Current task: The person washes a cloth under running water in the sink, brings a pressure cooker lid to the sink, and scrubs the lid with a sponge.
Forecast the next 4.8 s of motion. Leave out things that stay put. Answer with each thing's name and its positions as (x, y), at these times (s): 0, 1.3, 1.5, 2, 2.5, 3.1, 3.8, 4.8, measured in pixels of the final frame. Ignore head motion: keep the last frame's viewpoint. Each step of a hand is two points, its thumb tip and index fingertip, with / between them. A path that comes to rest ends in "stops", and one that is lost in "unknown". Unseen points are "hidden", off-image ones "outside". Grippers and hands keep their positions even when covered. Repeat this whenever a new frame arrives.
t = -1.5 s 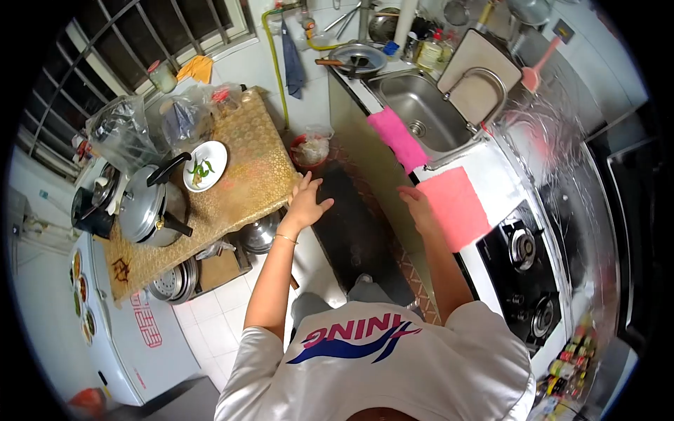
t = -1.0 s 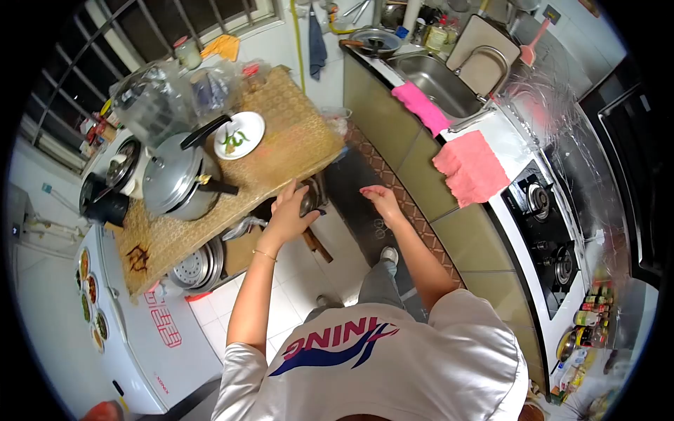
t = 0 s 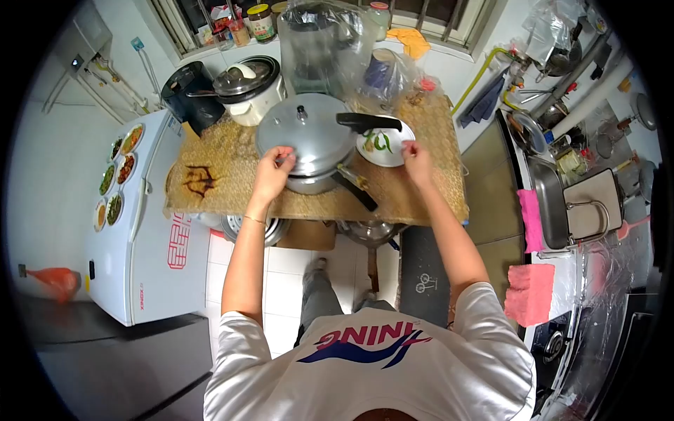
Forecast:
aluminium pressure cooker pot: (312, 163) (310, 152) (310, 151) (311, 156) (307, 151) (316, 154) (428, 228) (549, 351)
pressure cooker lid with black handle: (306, 134) (308, 133) (308, 132) (306, 136) (305, 132) (314, 138) (442, 223) (562, 352)
left hand: (293, 158)/(291, 152) (280, 102)/(283, 111) (285, 100)/(284, 109) (286, 100)/(282, 110) (284, 100)/(282, 107) (292, 106)/(287, 110) (424, 159)/(412, 159) (580, 319)/(571, 311)
right hand: (402, 149)/(402, 145) (390, 179)/(372, 196) (389, 170)/(366, 193) (407, 153)/(398, 156) (395, 178)/(387, 182) (410, 190)/(401, 195) (504, 310)/(497, 298) (539, 416)/(532, 410)

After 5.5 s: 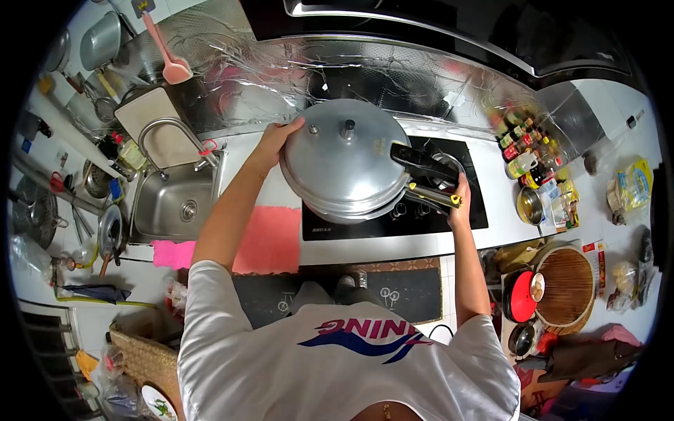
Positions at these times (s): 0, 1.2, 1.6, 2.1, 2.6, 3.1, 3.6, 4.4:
aluminium pressure cooker pot: (344, 177) (349, 156) (349, 159) (350, 161) (354, 155) stops
pressure cooker lid with black handle: (347, 154) (351, 130) (352, 133) (353, 133) (350, 131) (298, 119) (157, 150) (157, 170)
left hand: (302, 119)/(301, 129) (319, 95)/(319, 106) (318, 98)/(319, 111) (319, 98)/(319, 112) (293, 109)/(302, 119) (232, 159)/(245, 159) (136, 207)/(149, 204) (130, 199)/(144, 190)
right hand: (464, 174)/(449, 176) (453, 160)/(440, 166) (454, 161)/(442, 168) (451, 157)/(442, 161) (410, 156)/(421, 143) (371, 135)/(389, 119) (199, 181)/(205, 208) (191, 202)/(188, 234)

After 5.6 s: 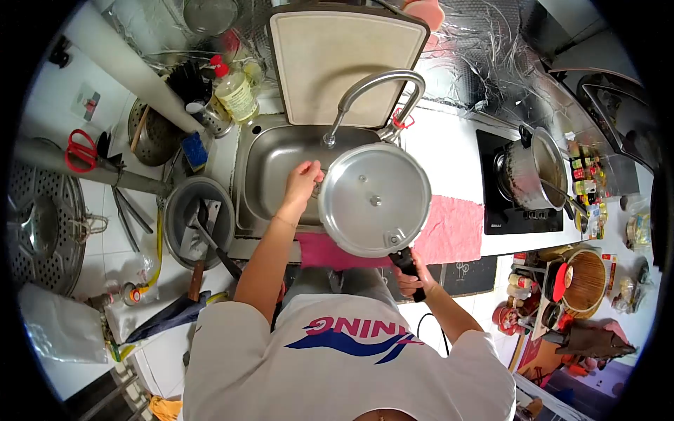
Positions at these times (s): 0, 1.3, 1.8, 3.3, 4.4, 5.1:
pressure cooker lid with black handle: (375, 200) (339, 174) (339, 173) (334, 172) (342, 174) (353, 159)
left hand: (318, 162)/(321, 171) (392, 158)/(396, 149) (327, 173)/(325, 164) (335, 208)/(353, 199) (294, 199)/(304, 194) (316, 134)/(325, 148)
right hand: (414, 247)/(400, 273) (368, 214)/(355, 237) (366, 214)/(351, 234) (362, 218)/(347, 242) (363, 219)/(348, 241) (378, 213)/(384, 216)

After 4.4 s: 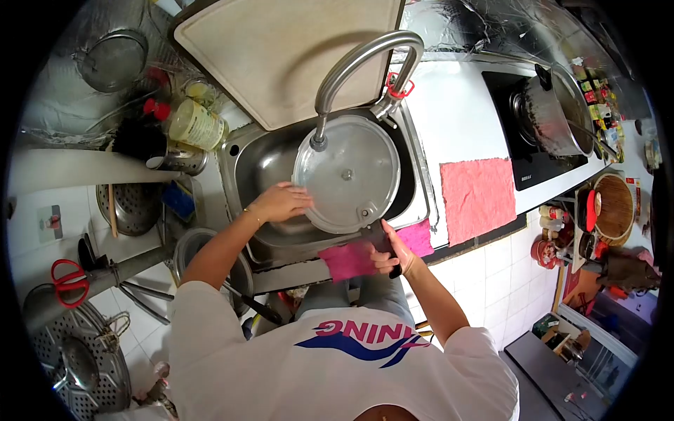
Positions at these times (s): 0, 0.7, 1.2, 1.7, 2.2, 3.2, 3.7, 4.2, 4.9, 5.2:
pressure cooker lid with black handle: (347, 175) (354, 154) (357, 166) (336, 174) (329, 177) (332, 177) (333, 175) (331, 173) (326, 175) (325, 176)
yellow and blue sponge: (179, 200) (179, 200) (179, 200) (183, 201) (193, 181) (346, 196) (331, 183) (336, 204) (292, 204) (291, 207)
left hand: (302, 214)/(312, 204) (301, 137)/(317, 148) (297, 150)/(304, 158) (179, 192)/(162, 203) (191, 176)/(180, 172) (351, 213)/(353, 198) (334, 194)/(334, 185) (349, 218)/(349, 214) (302, 219)/(307, 209) (302, 216)/(303, 209)
right hand: (386, 220)/(376, 251) (401, 213)/(408, 213) (402, 220)/(407, 215) (377, 220)/(392, 211) (367, 224)/(385, 214) (364, 223)/(384, 212) (363, 222)/(382, 212) (362, 217)/(381, 212) (353, 217)/(365, 218) (353, 219)/(365, 218)

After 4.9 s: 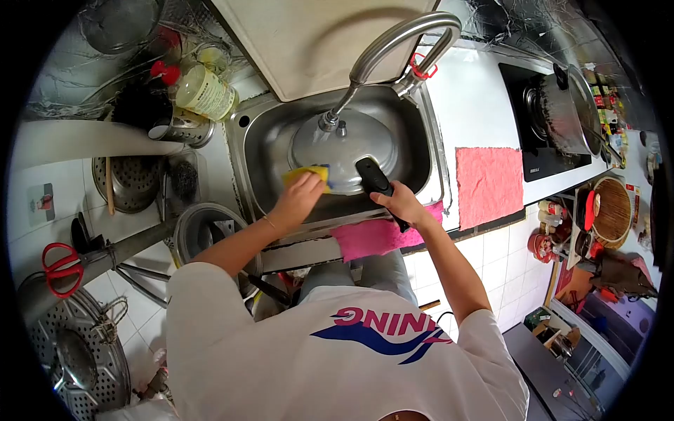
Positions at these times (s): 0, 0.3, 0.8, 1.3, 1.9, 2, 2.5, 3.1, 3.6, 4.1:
yellow and blue sponge: (309, 178) (306, 182) (286, 143) (329, 160) (328, 148) (319, 138) (345, 107) (355, 119) (350, 119) (326, 109)
left hand: (318, 194)/(324, 184) (317, 191)/(319, 184) (287, 147)/(290, 143) (337, 173)/(343, 166) (325, 162)/(333, 148) (318, 154)/(322, 139) (349, 119)/(358, 111) (348, 130)/(352, 124) (345, 128)/(347, 127) (328, 121)/(325, 118)

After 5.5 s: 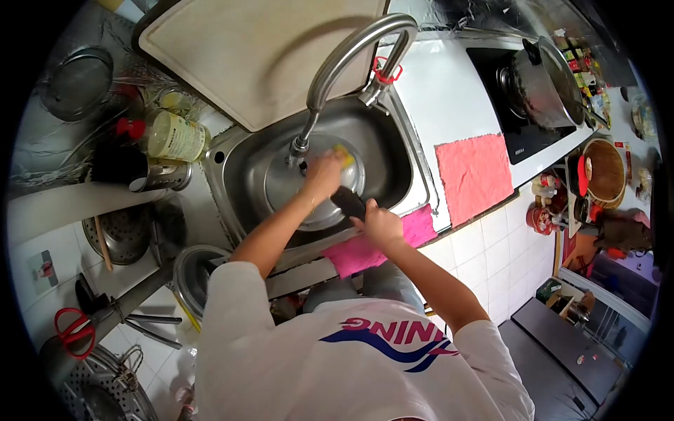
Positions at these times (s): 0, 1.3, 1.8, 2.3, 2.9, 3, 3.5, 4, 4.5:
yellow and blue sponge: (341, 158) (344, 144) (335, 139) (325, 137) (327, 141) (329, 181) (323, 150) (307, 183) (281, 171)
left hand: (333, 168)/(344, 155) (350, 153)/(355, 147) (341, 151)/(346, 146) (337, 150)/(330, 136) (342, 160)/(336, 143) (347, 206)/(341, 182) (344, 160)/(322, 145) (324, 195)/(310, 180) (293, 174)/(285, 163)

